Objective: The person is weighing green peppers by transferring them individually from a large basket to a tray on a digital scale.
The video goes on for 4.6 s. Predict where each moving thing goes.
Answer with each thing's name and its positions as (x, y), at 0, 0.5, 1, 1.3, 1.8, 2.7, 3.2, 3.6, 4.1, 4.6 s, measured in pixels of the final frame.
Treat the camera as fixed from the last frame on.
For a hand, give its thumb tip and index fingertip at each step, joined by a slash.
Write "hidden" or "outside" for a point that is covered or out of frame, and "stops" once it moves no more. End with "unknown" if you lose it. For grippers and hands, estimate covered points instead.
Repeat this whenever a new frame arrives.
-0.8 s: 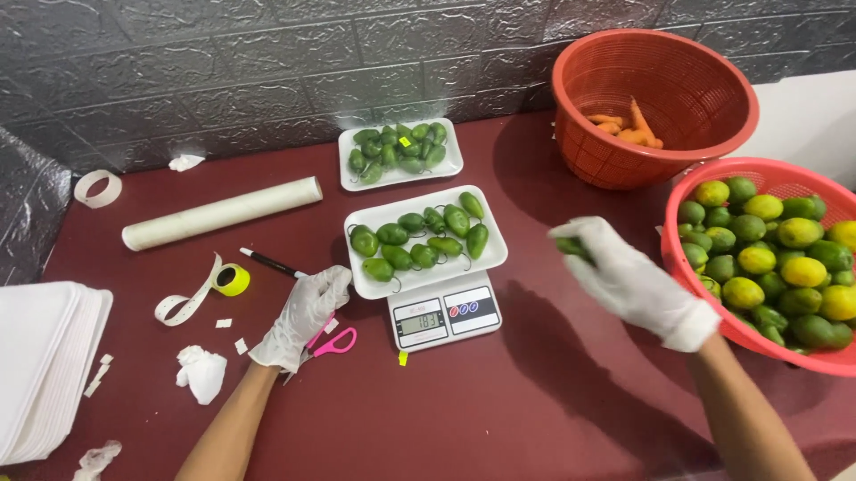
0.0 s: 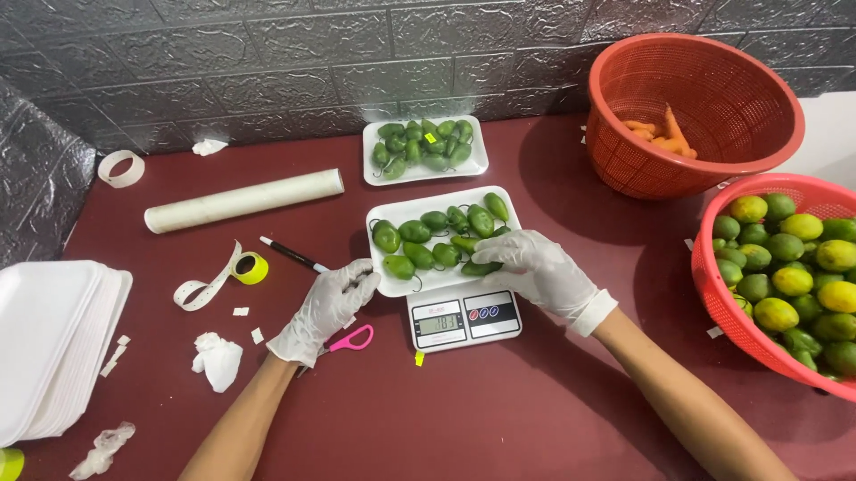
left hand: (377, 280)/(381, 282) (377, 277)/(379, 284) (378, 276)/(380, 282) (378, 276)/(386, 279) (372, 272)/(361, 243) (397, 286)/(374, 226) (371, 271)/(347, 219) (375, 276)/(355, 224) (371, 272)/(359, 224) (365, 261)/(355, 222)
right hand: (483, 287)/(475, 261) (478, 275)/(483, 252) (472, 273)/(491, 183) (471, 274)/(491, 196) (471, 275)/(494, 200) (472, 262)/(493, 199) (453, 247)/(453, 182) (418, 273)/(397, 218) (454, 224)/(445, 177) (531, 230)/(525, 203)

